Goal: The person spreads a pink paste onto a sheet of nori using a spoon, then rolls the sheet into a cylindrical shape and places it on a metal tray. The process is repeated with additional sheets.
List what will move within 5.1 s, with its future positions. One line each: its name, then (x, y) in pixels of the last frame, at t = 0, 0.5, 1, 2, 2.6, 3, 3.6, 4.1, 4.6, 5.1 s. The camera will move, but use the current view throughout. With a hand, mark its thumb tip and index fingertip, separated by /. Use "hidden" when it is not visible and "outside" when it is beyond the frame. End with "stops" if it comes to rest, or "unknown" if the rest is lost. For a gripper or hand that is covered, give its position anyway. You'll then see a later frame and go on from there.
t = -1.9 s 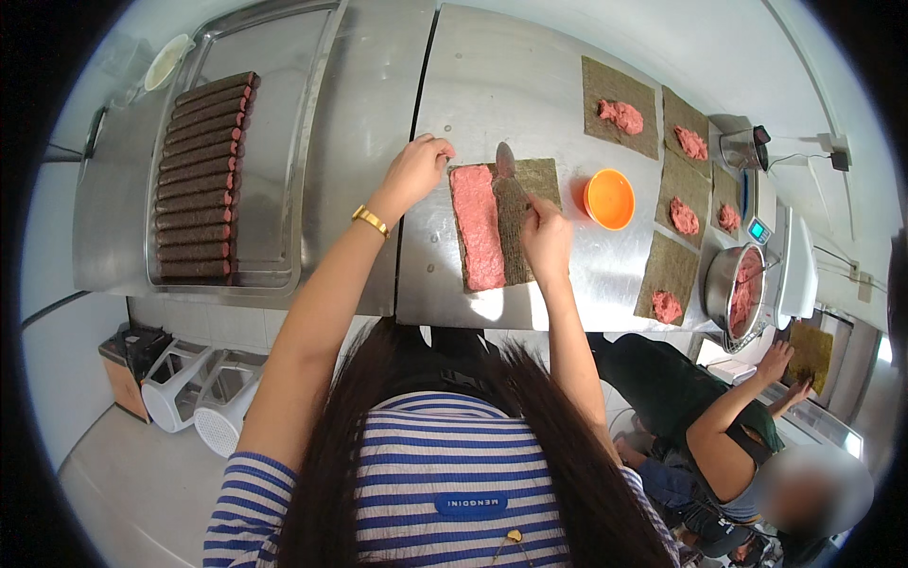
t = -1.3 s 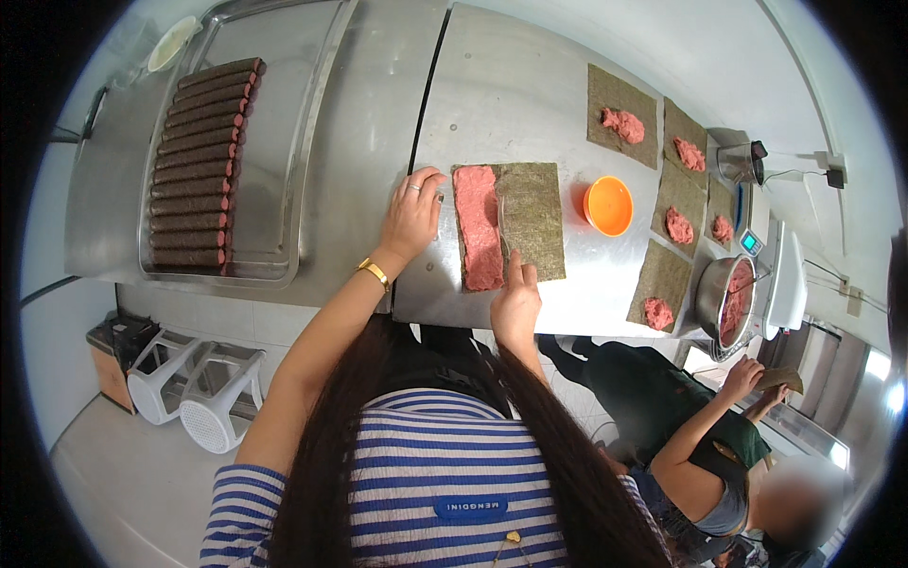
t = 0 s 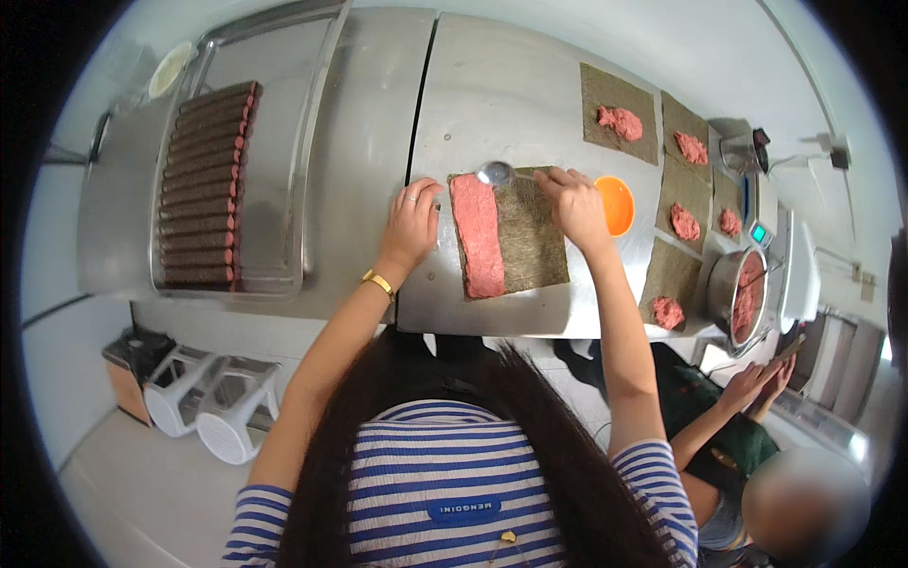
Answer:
nori sheet with pink paste: (508, 231) (508, 231) (508, 231) (508, 231) (514, 228) (518, 229) (524, 227) stops
metal spoon: (525, 177) (519, 199) (524, 261) (606, 249) (606, 260) stops
left hand: (434, 206)/(438, 187) (426, 206)/(436, 188) (425, 204)/(435, 186) (443, 161)/(438, 158) (462, 169)/(450, 175) (460, 177)/(455, 195) (478, 201)/(466, 185) (485, 194)/(465, 181) (480, 192)/(462, 179) (477, 184)/(460, 172)
right hand: (555, 194)/(540, 175) (536, 220)/(522, 205) (535, 277)/(523, 258) (607, 263)/(616, 253) (462, 310)/(464, 303) (475, 299)/(482, 292) (506, 290)/(510, 286) (518, 287)/(522, 282) (479, 266)/(493, 232) (478, 257)/(493, 224)

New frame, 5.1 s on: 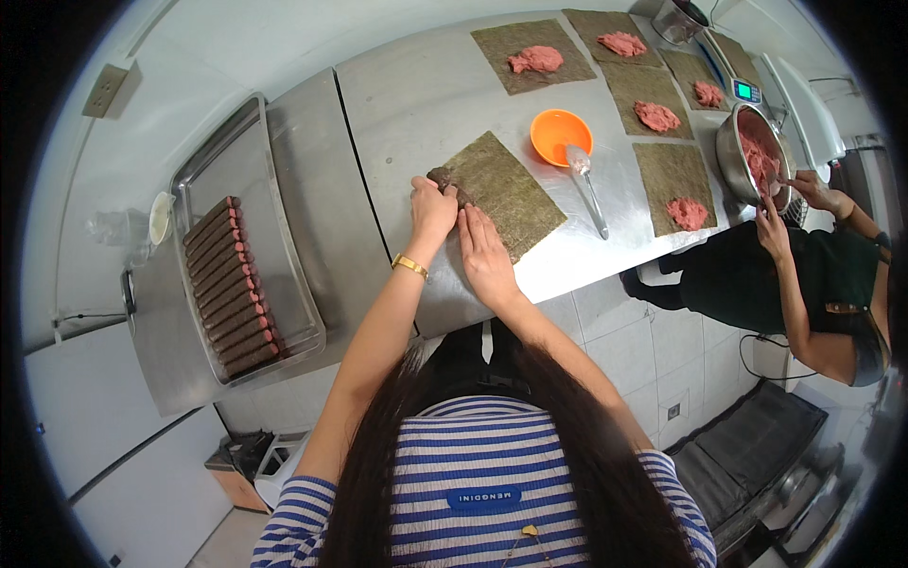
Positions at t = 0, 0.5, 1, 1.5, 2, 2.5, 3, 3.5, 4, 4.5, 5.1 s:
nori sheet with pink paste: (498, 196) (496, 195) (498, 194) (481, 213) (472, 225) (470, 226) (473, 224) stops
left hand: (445, 185)/(425, 183) (449, 215)/(464, 198) (455, 205)/(469, 193) (448, 241)/(458, 226) (434, 258)/(442, 236) (413, 254)/(419, 234) (425, 255)/(430, 231) (430, 247)/(438, 221) (432, 245)/(436, 227) (439, 230)/(445, 203) (435, 236)/(440, 216)
right hand: (469, 246)/(466, 211) (471, 236)/(473, 203) (476, 230)/(480, 198) (479, 249)/(476, 229) (519, 271)/(516, 253) (493, 263)/(492, 252) (474, 266)/(468, 243) (464, 254)/(461, 234) (521, 257)/(519, 242) (470, 243)/(466, 219) (522, 246)/(522, 230)

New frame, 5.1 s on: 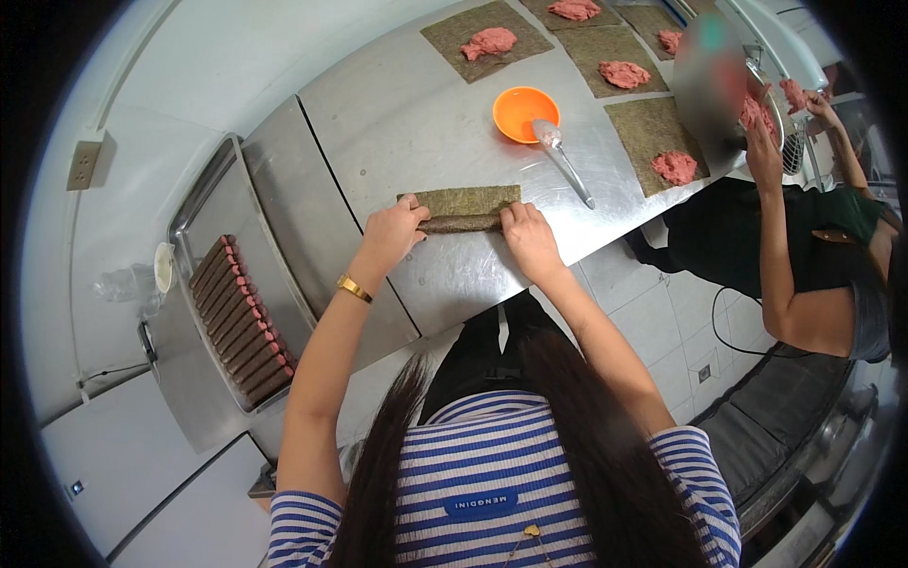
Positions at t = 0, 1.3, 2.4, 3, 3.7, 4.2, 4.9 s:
left hand: (422, 237)/(423, 216) (415, 226)/(419, 207) (444, 226)/(447, 188) stops
right hand: (510, 231)/(507, 215) (512, 222)/(511, 213) (460, 216)/(468, 200) (500, 132)/(506, 112) (503, 142)/(511, 120) (464, 172)/(457, 149) (509, 124)/(517, 107)

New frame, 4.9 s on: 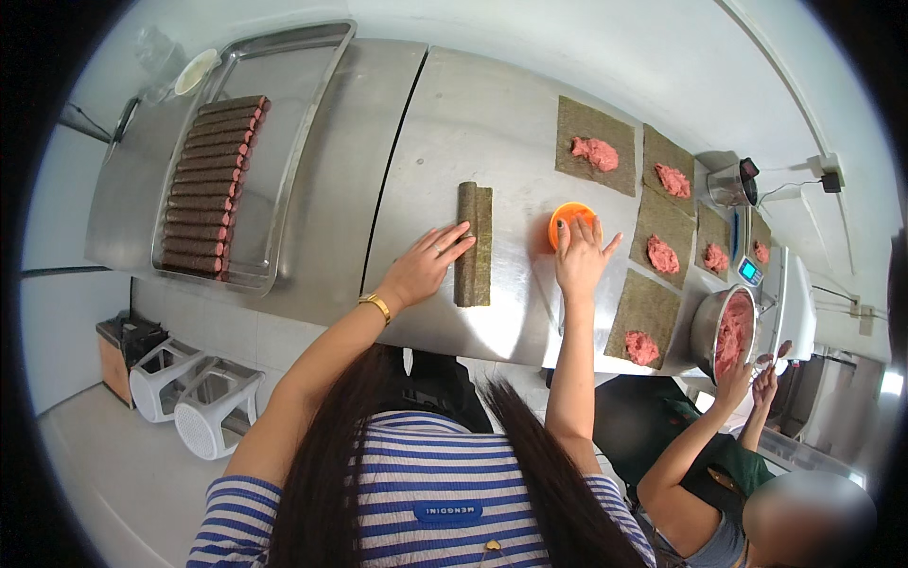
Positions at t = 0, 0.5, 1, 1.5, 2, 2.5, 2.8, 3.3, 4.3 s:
right hand: (557, 226)/(572, 216) (485, 300)/(489, 272) (560, 231)/(571, 223) (480, 340)/(484, 304) (484, 236)/(484, 204) (555, 221)/(583, 211) (554, 226)/(575, 220) (479, 331)/(483, 297) (478, 294)/(477, 260)

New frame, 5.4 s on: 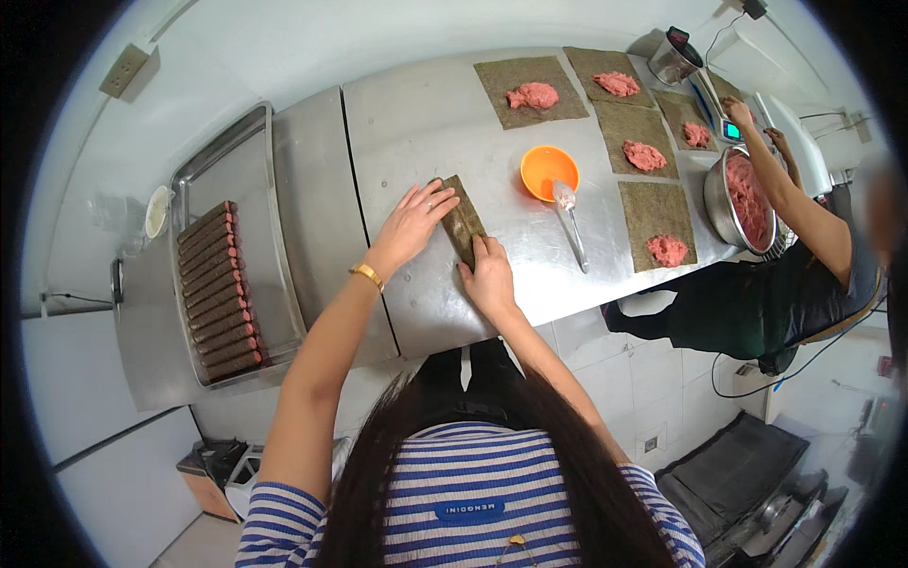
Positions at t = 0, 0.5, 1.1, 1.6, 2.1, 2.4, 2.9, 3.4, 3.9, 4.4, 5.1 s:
nori sheet with pink paste: (464, 230) (481, 259) (482, 258) (484, 254) (485, 252) (485, 253) (473, 250) (483, 254) stops
metal spoon: (572, 224) (572, 224) (572, 224) (572, 224) (572, 224) (572, 224) (572, 224) (574, 221) (574, 284) (557, 265) (556, 269)
left hand: (431, 219)/(455, 199) (439, 265)/(448, 249) (436, 257)/(451, 239) (438, 254)/(450, 235) (437, 247)/(444, 231) (433, 248)/(443, 231) (433, 247)/(448, 228) (513, 279)/(524, 258) (510, 280)/(518, 263) stops
right hand: (465, 266)/(478, 239) (479, 276)/(479, 261) (485, 276)/(483, 251) (474, 268)/(475, 240) (515, 271)/(519, 254) (475, 262)/(475, 241) (519, 260)/(530, 236) (580, 243)/(577, 232) (591, 292)/(583, 284) (581, 267)/(572, 262) (575, 270)/(569, 266)

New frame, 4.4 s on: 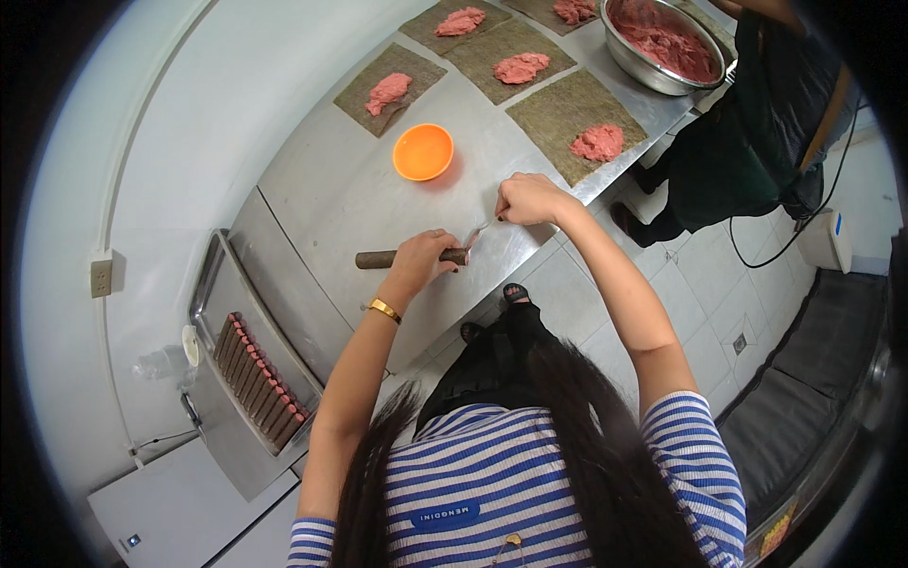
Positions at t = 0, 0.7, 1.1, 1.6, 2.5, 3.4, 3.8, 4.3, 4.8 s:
nori sheet with pink paste: (411, 258) (414, 258) (413, 260) (427, 255) (438, 250) (409, 272) (417, 269) (421, 273) (445, 314)
metal spoon: (487, 226) (488, 230) (500, 218) (380, 212) (368, 206) (464, 177) stops
left hand: (454, 268)/(454, 250) (458, 269)/(459, 250) (458, 270)/(458, 250) (447, 272)/(440, 247) (450, 263)/(439, 243) (398, 294)/(391, 276) (396, 295)/(390, 278) (400, 311)/(392, 292) (421, 372)/(444, 372)
right hand: (513, 215)/(505, 214) (508, 221)/(503, 220) (522, 214)/(515, 212) (399, 177)/(388, 188) (369, 176)/(367, 182) (430, 273)/(407, 253) (461, 253)/(444, 242) (426, 284)/(406, 276) (455, 323)/(437, 330)

